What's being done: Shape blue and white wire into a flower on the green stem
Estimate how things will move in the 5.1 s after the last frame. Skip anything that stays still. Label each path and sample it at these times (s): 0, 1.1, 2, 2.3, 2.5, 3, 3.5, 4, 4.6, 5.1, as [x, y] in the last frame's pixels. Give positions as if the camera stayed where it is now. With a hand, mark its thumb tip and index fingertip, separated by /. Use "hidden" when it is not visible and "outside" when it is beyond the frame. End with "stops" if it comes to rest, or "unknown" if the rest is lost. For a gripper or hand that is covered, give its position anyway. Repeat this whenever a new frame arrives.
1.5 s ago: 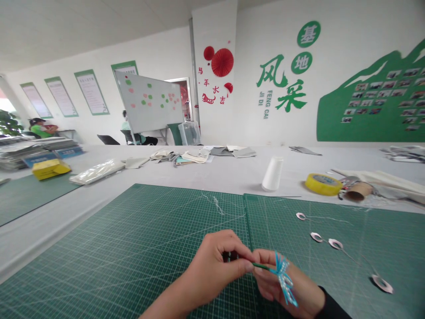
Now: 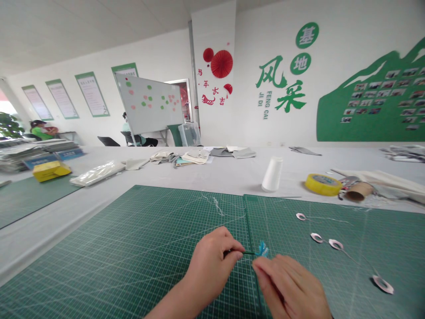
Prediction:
blue and white wire flower with green stem: [260, 253] [276, 271] [253, 235] [261, 240] [263, 244] [258, 243] [256, 242] [251, 245] [253, 237] [258, 244]
left hand: [239, 253]/[247, 256] [250, 261]/[258, 262] [240, 244]/[240, 245] [242, 248]/[247, 252] [247, 252]/[248, 256] [256, 258]/[255, 257] [257, 260]/[258, 261] [251, 251]/[254, 258] [248, 246]/[252, 266] [258, 255]/[256, 274]
right hand: [259, 269]/[254, 268] [252, 258]/[259, 269] [260, 251]/[254, 234] [247, 261]/[240, 252] [245, 255]/[246, 265] [254, 257]/[253, 268] [255, 259]/[254, 271] [256, 252]/[262, 269] [256, 262]/[252, 250] [251, 255]/[252, 269]

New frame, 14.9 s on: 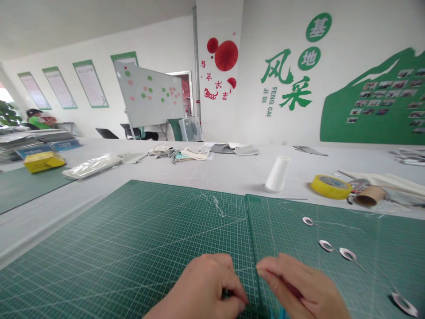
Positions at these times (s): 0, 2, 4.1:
blue and white wire flower with green stem: [280, 314] [271, 313] [281, 316]
right hand: [264, 272]/[258, 279] [260, 273]/[259, 284] [256, 276]/[253, 285]

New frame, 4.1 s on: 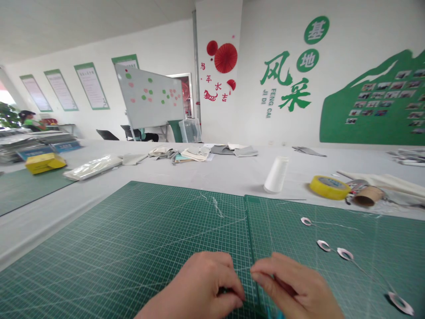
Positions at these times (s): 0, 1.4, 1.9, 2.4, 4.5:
blue and white wire flower with green stem: [278, 314] [253, 251] [260, 269] [273, 313] [271, 316]
left hand: [239, 303]/[250, 311] [225, 254]/[233, 257] [228, 269]/[240, 276] [235, 299]/[248, 307] [235, 300]/[246, 309]

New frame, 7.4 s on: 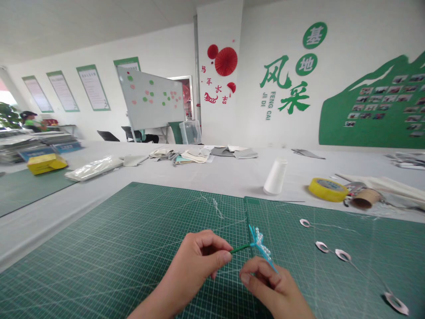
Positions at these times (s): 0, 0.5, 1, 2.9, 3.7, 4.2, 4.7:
blue and white wire flower with green stem: [256, 244] [255, 252] [260, 304] [258, 302] [261, 244] [259, 255] [251, 287]
left hand: [233, 255]/[232, 256] [227, 255]/[233, 260] [234, 291]/[245, 300] [238, 292]/[244, 303] [235, 260]/[239, 259] [227, 258]/[233, 262] [237, 280]/[241, 293]

